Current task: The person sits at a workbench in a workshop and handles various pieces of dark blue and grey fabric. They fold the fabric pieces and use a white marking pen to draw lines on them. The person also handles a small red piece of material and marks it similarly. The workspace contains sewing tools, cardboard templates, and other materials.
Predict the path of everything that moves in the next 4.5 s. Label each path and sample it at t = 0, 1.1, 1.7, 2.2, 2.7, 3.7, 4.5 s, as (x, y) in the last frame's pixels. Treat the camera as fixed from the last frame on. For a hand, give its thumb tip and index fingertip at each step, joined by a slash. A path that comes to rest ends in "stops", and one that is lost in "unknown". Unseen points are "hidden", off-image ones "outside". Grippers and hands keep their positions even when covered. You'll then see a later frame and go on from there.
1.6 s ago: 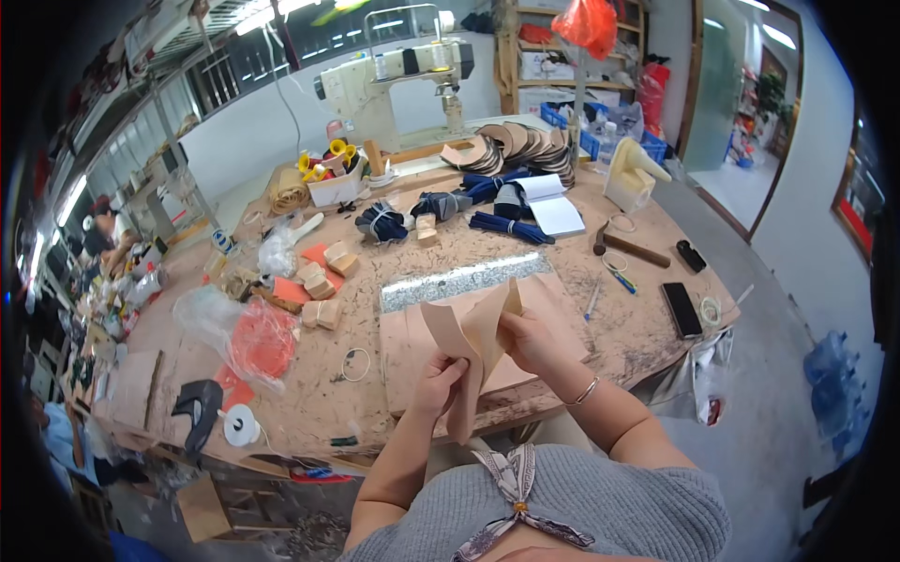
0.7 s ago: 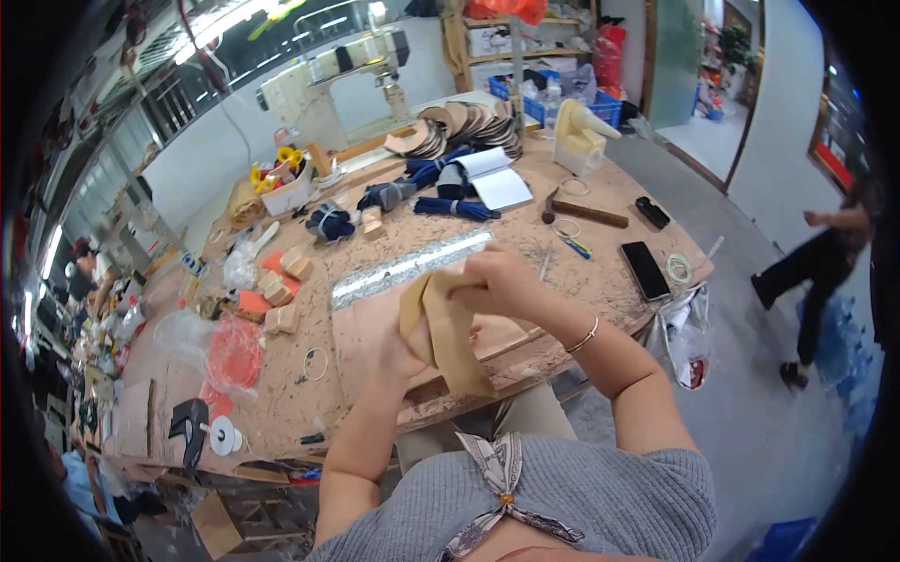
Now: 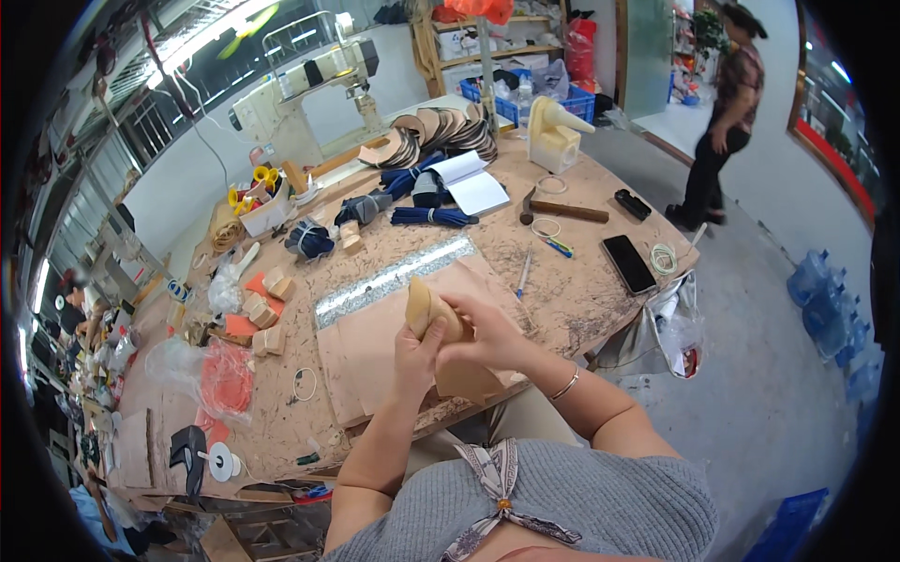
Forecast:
tan leather pieces: (444, 337) (395, 350) (386, 330) (380, 355) (345, 352) (382, 374) (401, 288)
pale rubber band: (547, 226) (563, 221) hidden hidden (361, 377) (388, 380) hidden
left hand: (439, 320)/(443, 303) (399, 350)/(403, 337) (394, 348)/(380, 330) (384, 353)/(389, 342) (358, 348)/(360, 338) (386, 413)/(387, 391) (203, 456)/(190, 461)
right hand: (441, 332)/(440, 301) (564, 221)/(562, 221) (393, 340)/(393, 306) (392, 317)/(369, 324) (398, 398)/(365, 386) (372, 373)/(365, 359) (434, 284)/(438, 255)

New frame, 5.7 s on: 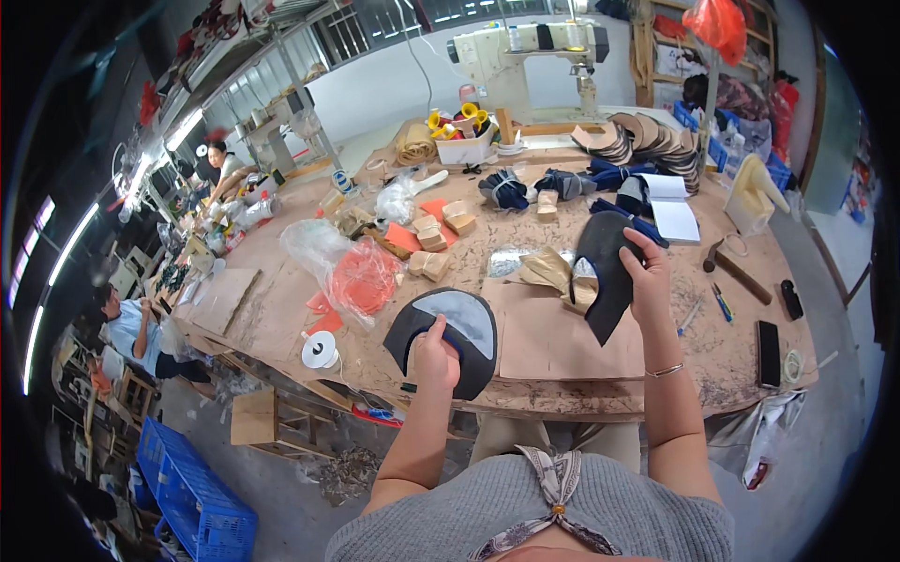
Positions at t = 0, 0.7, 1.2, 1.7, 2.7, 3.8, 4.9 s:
tan leather pieces: (557, 275) (557, 275) (557, 275) (557, 275) (557, 275) (464, 311) (435, 164)
dark curved shoe upper pieces: (453, 334) (461, 320) (523, 319) (416, 370) (500, 337) (474, 333) hidden
pale rubber band: (449, 319) (449, 319) (449, 319) (450, 318) (549, 320) hidden hidden
left hand: (439, 315)/(447, 310) (456, 323)/(462, 296) (525, 354)/(463, 318) (414, 357)/(410, 348) (512, 335)/(510, 322) (482, 329)/(491, 318) (468, 162)/(451, 178)
right hand: (621, 249)/(624, 230) (503, 306)/(507, 276) (518, 321)/(520, 305) (454, 333)/(459, 321) (614, 324)/(612, 295) (497, 357)/(491, 327) (516, 309)/(518, 290)

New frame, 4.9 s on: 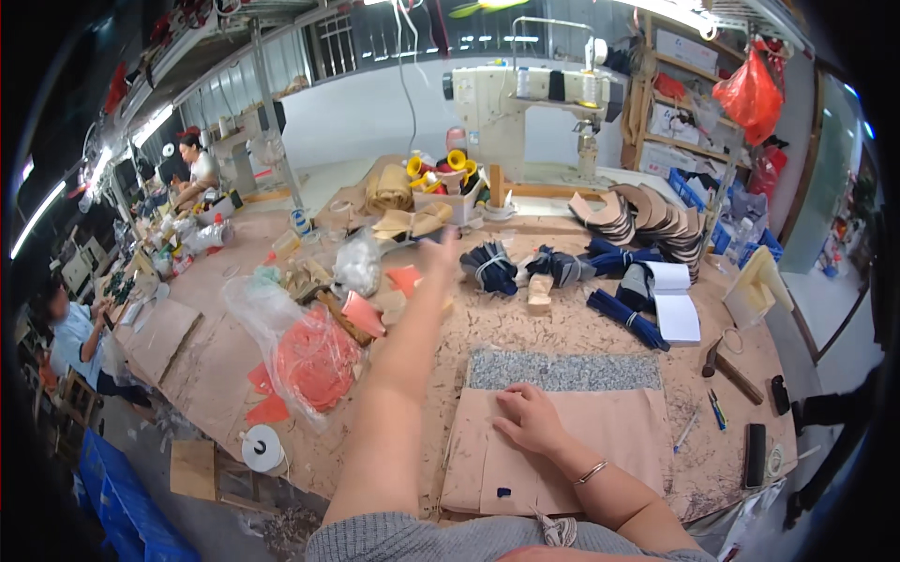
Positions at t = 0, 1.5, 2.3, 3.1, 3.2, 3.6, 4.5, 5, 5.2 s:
tan leather pieces: (413, 223) (427, 236) stops
grey and navy fabric stack: (558, 267) (558, 267) (550, 285) (568, 370) (578, 378) (580, 379) (568, 460) (563, 501) (575, 496)
banded light grey and navy fabric bundle: (637, 285) (637, 285) (637, 285) (637, 285) (637, 285) (632, 281) (552, 333) stops
tied dark navy fabric bundle: (489, 267) (511, 261) stops
pale rubber band: hidden hidden hidden hidden hidden (585, 388) (575, 470) (570, 522) (579, 518)
left hand: (453, 227)/(429, 241) (510, 266)/(481, 262) (553, 311)/(531, 283) (580, 370)/(561, 357) (590, 382)/(566, 365) (595, 389)/(573, 372) (569, 461)/(569, 438) (554, 521)/(550, 477) (554, 511)/(555, 470)
right hand: (498, 422)/(502, 399) (486, 436)/(491, 409) (499, 400)/(497, 396) (627, 322)/(632, 312) (637, 311)/(642, 293) (636, 286)/(640, 280) (587, 456)/(585, 446) (577, 508)/(581, 497) (573, 517)/(582, 496)

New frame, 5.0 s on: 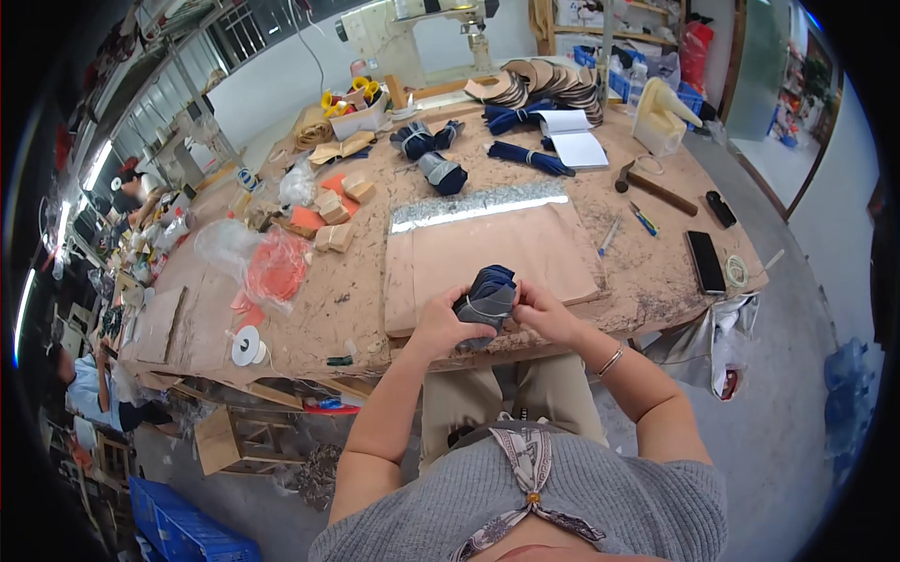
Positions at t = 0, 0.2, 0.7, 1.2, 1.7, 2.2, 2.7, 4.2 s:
grey and navy fabric stack: (485, 302) (496, 296) (458, 270) (488, 247) (487, 250) (511, 245) (501, 246) (492, 255)
small stack of navy fabric pieces: hidden hidden hidden hidden hidden (434, 235) (402, 243) (402, 243)
pale rubber band: (485, 308) (494, 303) (561, 207) (535, 220) stops
left hand: (490, 330)/(475, 291) (489, 322)/(477, 282) (470, 283)/(463, 268) (486, 263)/(459, 243) (488, 263)/(483, 244) (433, 237)/(433, 230) (504, 267)/(483, 246) (461, 272)/(466, 262)
right hand: (506, 312)/(508, 301) (506, 322)/(510, 302) (570, 209)/(576, 213) (493, 258)/(495, 243) (487, 278)/(502, 241) (504, 261)/(524, 239) (493, 272)/(512, 242) (493, 276)/(507, 246)

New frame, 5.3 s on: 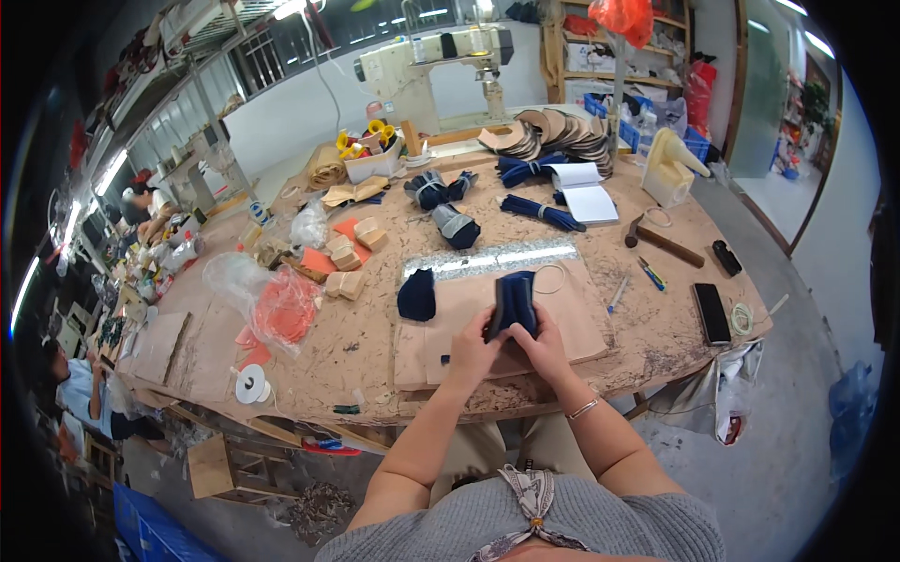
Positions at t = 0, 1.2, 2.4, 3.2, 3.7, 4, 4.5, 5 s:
grey and navy fabric stack: (513, 305) (504, 310) (542, 289) (518, 303) (514, 303) (515, 306) (515, 300) (538, 299)
left hand: (507, 330)/(494, 306) (515, 334)/(492, 309) (540, 311)/(525, 286) (516, 321)/(515, 315) (516, 324)/(510, 315) (511, 321)/(507, 312) (517, 323)/(507, 311) (502, 320)/(492, 306)
right hand: (514, 325)/(524, 300) (506, 341)/(514, 301) (538, 322)/(551, 295) (524, 333)/(534, 303) (524, 333)/(529, 310) (532, 325)/(533, 308) (528, 323)/(530, 308) (543, 319)/(549, 308)

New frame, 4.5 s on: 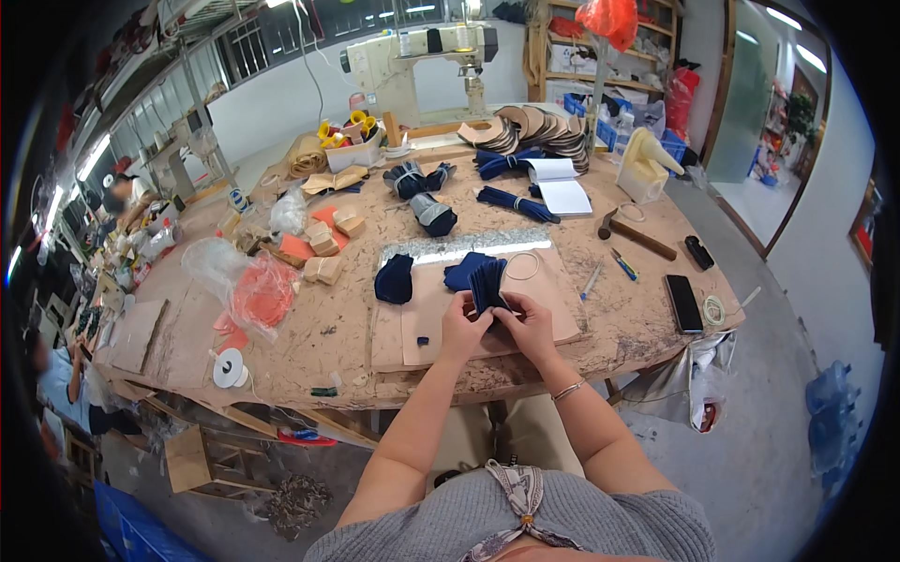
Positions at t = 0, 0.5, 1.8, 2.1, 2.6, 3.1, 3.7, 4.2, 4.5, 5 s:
grey and navy fabric stack: (488, 285) (509, 285) (486, 231) (478, 275) (476, 272) (493, 284) (479, 286) (487, 285) stops
small stack of navy fabric pieces: (394, 278) (394, 278) (393, 275) (392, 277) (392, 277) (392, 277) (396, 279) (412, 275) (427, 290) (394, 280)
left hand: (490, 308)/(481, 296) (475, 305)/(466, 292) (387, 280)/(373, 260) (450, 263)/(436, 249) (486, 280)/(470, 263) (486, 295)/(481, 274) (409, 289)/(386, 275) (411, 288)/(410, 268) (423, 295)/(425, 280) (379, 285)/(407, 271)
right hand: (500, 307)/(503, 294) (515, 304)/(521, 294) (480, 237)/(489, 234) (469, 278)/(493, 258) (487, 292)/(513, 270) (485, 283)/(497, 272) (494, 275)/(504, 257) (458, 286)/(458, 276) (451, 289)/(449, 289) (507, 269)/(514, 259)

